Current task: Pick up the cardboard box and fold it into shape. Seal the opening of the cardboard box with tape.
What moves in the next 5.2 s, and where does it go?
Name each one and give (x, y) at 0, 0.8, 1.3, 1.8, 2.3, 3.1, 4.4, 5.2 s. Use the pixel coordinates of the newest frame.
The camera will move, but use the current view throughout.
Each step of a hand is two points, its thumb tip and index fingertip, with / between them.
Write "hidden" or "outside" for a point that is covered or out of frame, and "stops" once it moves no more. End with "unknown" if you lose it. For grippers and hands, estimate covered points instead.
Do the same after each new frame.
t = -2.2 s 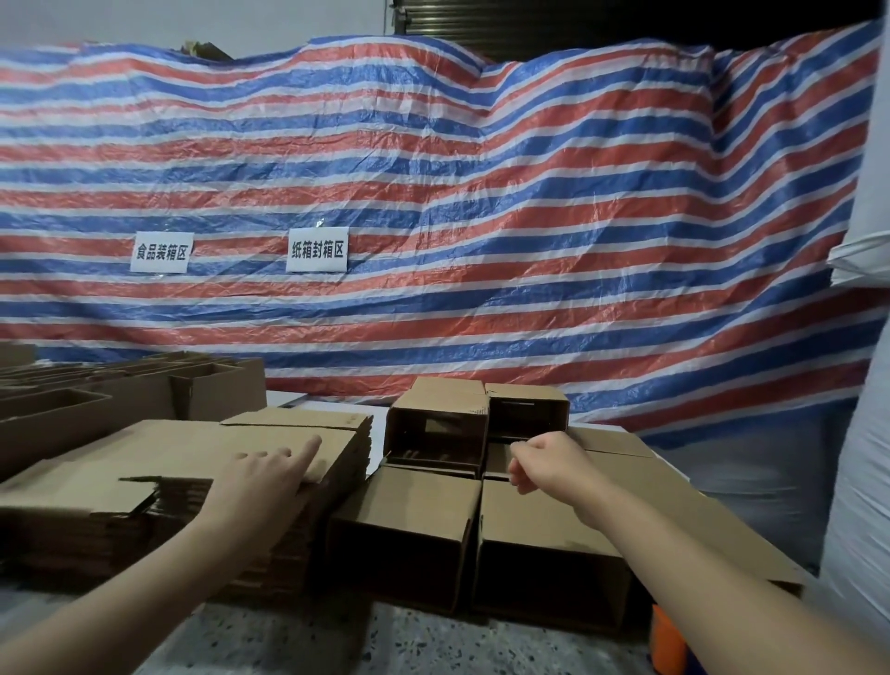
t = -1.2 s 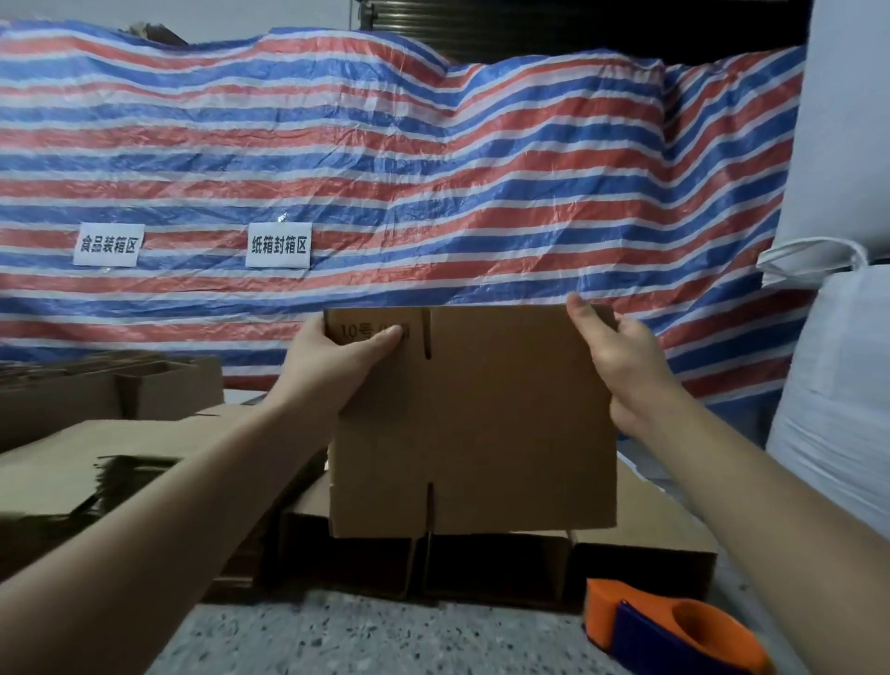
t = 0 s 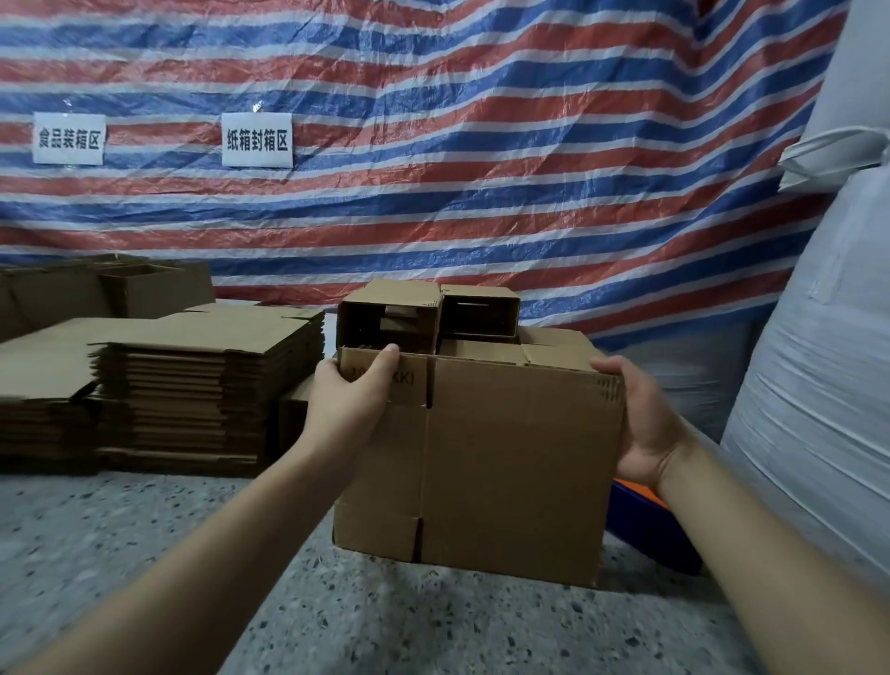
brown cardboard box: (476, 466) (494, 479) (487, 487) (492, 487) (492, 487) (491, 487) (488, 501) (486, 514)
orange and blue tape dispenser: (651, 526) (651, 526) (651, 526) (651, 526) (651, 526) (651, 526) (651, 526) (640, 501)
left hand: (392, 338)/(372, 355) (394, 351)/(445, 371) (420, 388)/(444, 415) (429, 394)/(427, 381) (417, 405)/(431, 407) (395, 389)/(435, 405) (422, 396)/(428, 403) (530, 440)/(523, 406)
right hand: (583, 355)/(552, 388) (599, 386)/(556, 411) (606, 389)/(544, 419) (598, 398)/(556, 427) (602, 399)/(551, 425) (578, 404)/(560, 441) (563, 410)/(551, 421) (605, 508)/(649, 526)

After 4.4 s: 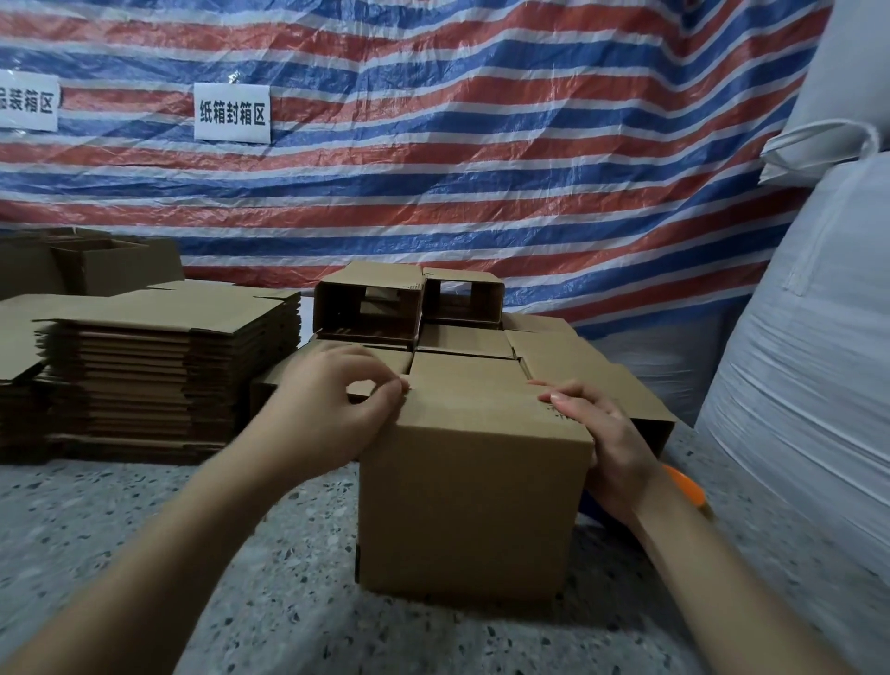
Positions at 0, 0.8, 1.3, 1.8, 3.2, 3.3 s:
orange and blue tape dispenser: (679, 490) (622, 486) (566, 310) (514, 331) (514, 346) (511, 349)
left hand: (405, 378)/(411, 386) (518, 424)/(509, 389) (464, 395)/(474, 375) (361, 266)/(408, 318) (330, 371)/(334, 388) (337, 372)/(335, 393)
right hand: (550, 394)/(538, 406) (587, 493)/(630, 511) (550, 228)/(553, 286) (477, 262)/(487, 305) (450, 294)/(474, 321) (446, 295)/(478, 323)

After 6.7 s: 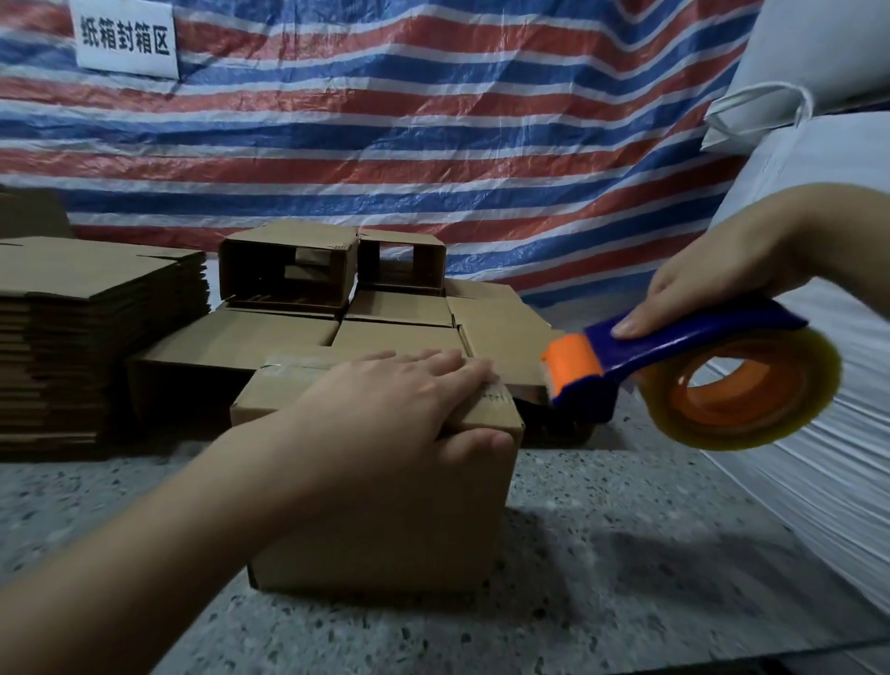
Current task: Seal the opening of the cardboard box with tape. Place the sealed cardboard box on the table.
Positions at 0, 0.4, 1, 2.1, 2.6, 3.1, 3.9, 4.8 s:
brown cardboard box: (382, 487) (382, 492) (380, 496) (369, 486) (396, 227) (422, 248) (394, 262) (394, 262)
brown cardboard box: (76, 264) (76, 264) (76, 264) (76, 264) (76, 264) (76, 264) (76, 264) outside
orange and blue tape dispenser: (702, 376) (590, 460) (552, 509) stops
left hand: (514, 434)/(513, 347) (516, 435)/(526, 355) (517, 434)/(527, 357) (268, 407)/(271, 348) (322, 165)/(316, 191) (384, 224)/(375, 234) (342, 170)/(327, 206) (146, 319)/(122, 286)
right hand: (578, 349)/(636, 383) (535, 446)/(596, 451) (582, 278)/(535, 295) (504, 431)/(480, 374) (494, 186)/(461, 207) (474, 227)/(459, 233) (459, 258)/(447, 269) (414, 231)/(404, 261)

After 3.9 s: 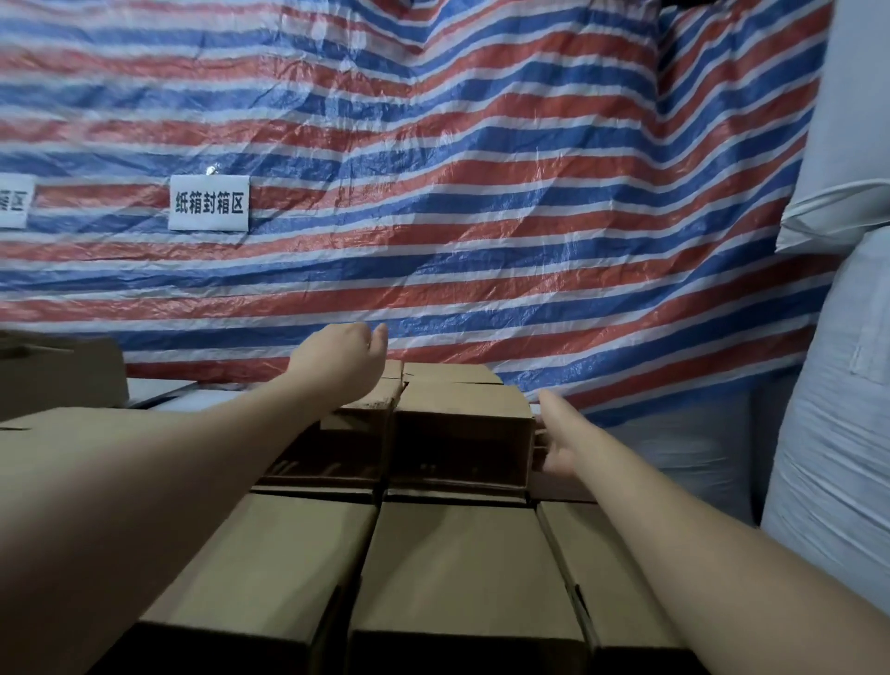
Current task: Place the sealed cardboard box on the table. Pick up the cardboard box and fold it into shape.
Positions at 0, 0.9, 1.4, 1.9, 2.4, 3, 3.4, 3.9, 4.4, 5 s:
brown cardboard box: (76, 434) (58, 469) (123, 403) (337, 426) (445, 492) (441, 651) outside (464, 648) outside outside
left hand: (384, 319)/(365, 359) (103, 552)/(90, 496) outside unknown
right hand: (526, 404)/(513, 421) (475, 396)/(462, 432) (424, 382)/(408, 428) (484, 221)/(471, 275) (652, 386)/(586, 377) (639, 664)/(582, 630) (770, 634)/(593, 596) (763, 620)/outside (666, 672)/outside (651, 626)/outside

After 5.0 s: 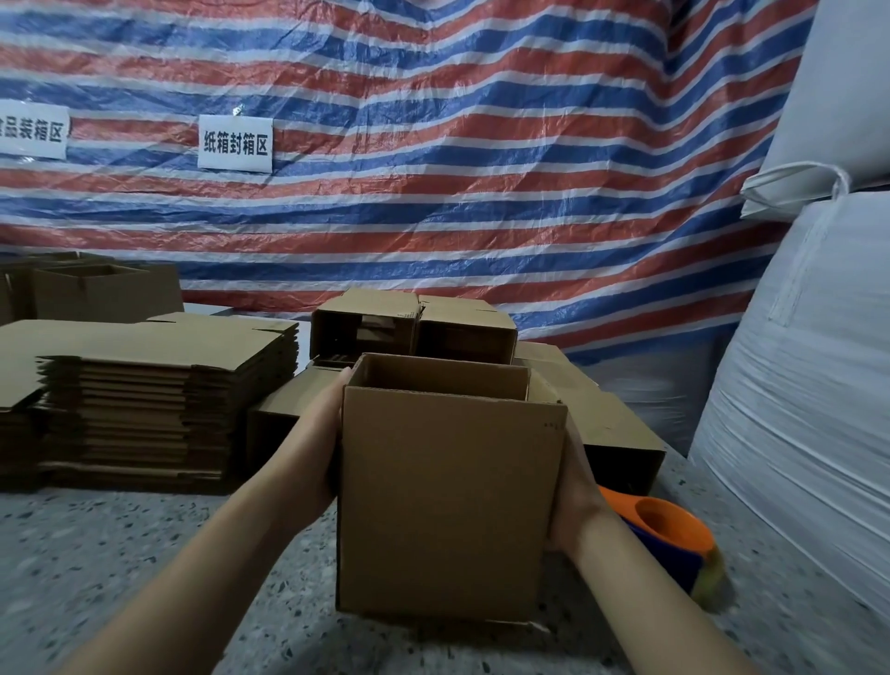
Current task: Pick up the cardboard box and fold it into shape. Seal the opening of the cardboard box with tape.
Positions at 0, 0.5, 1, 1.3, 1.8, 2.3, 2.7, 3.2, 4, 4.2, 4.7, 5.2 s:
brown cardboard box: (448, 494) (452, 494) (455, 497) (454, 495) (453, 497) (449, 498) (448, 508) (448, 505) (444, 514) stops
orange and blue tape dispenser: (665, 540) (665, 540) (665, 540) (665, 540) (665, 540) (665, 540) (665, 540) (665, 540) (665, 540) (665, 540) (606, 516) (551, 351)
left hand: (368, 363)/(404, 390) (380, 387)/(411, 414) (390, 404)/(369, 374) (391, 414)/(404, 414) (389, 410)/(397, 379) (340, 381)/(406, 410) (373, 409)/(374, 401) (370, 407)/(363, 353) (501, 451)/(494, 410) (495, 453)/(491, 411) (492, 455)/(493, 408) (487, 460)/(494, 410)
right hand: (556, 397)/(498, 419) (552, 409)/(508, 437) (558, 412)/(510, 440) (568, 407)/(506, 426) (533, 415)/(503, 451) (523, 413)/(513, 439) (552, 401)/(497, 411) (521, 415)/(508, 380) (516, 414)/(509, 430) (544, 404)/(529, 413) (586, 513)/(630, 543) (564, 267)/(542, 320)

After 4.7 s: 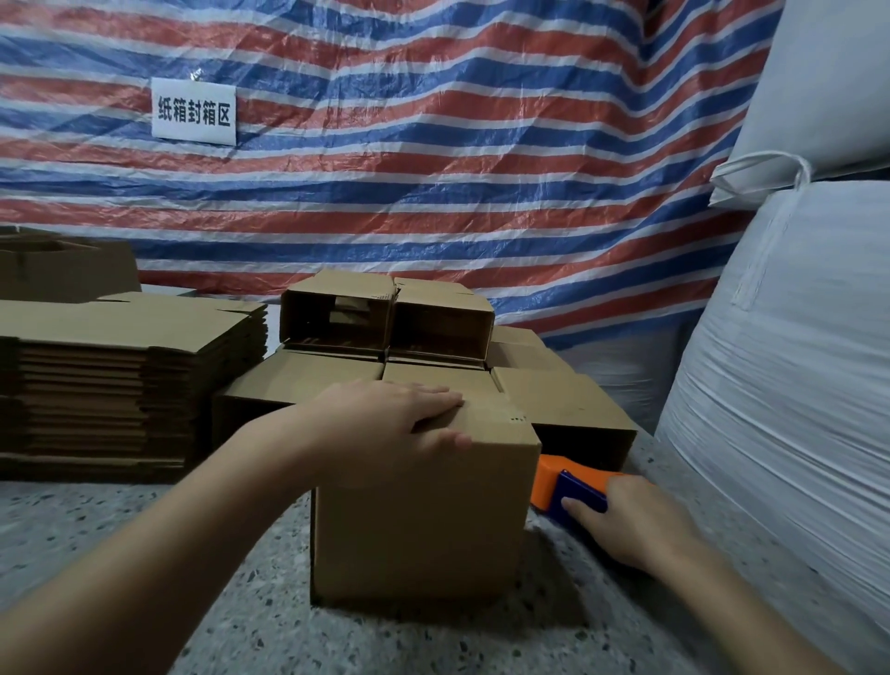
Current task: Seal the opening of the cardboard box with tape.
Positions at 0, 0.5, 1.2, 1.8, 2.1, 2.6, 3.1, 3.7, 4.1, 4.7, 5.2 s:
orange and blue tape dispenser: (584, 494) (539, 320) (437, 328) (446, 336) (475, 341) (451, 350) (437, 356) (437, 361) (440, 364) (569, 387) (583, 388)
left hand: (472, 435)/(473, 388) (467, 440)/(474, 390) (364, 261)/(394, 328) (371, 329)/(386, 346) (333, 336)/(341, 349) (315, 366)/(312, 401) (316, 390)/(310, 425) (325, 407)/(338, 455) (362, 406)/(350, 361) (373, 404)/(369, 376) (482, 454)/(449, 392)
right hand: (563, 492)/(605, 519) (547, 240)/(523, 297) (452, 270)/(457, 317) (446, 279)/(457, 321) (454, 289)/(478, 321) (415, 314)/(459, 340) (404, 324)/(454, 340) (401, 328)/(435, 335) (401, 328)/(426, 333) (512, 365)/(552, 372) (531, 354)/(564, 369)

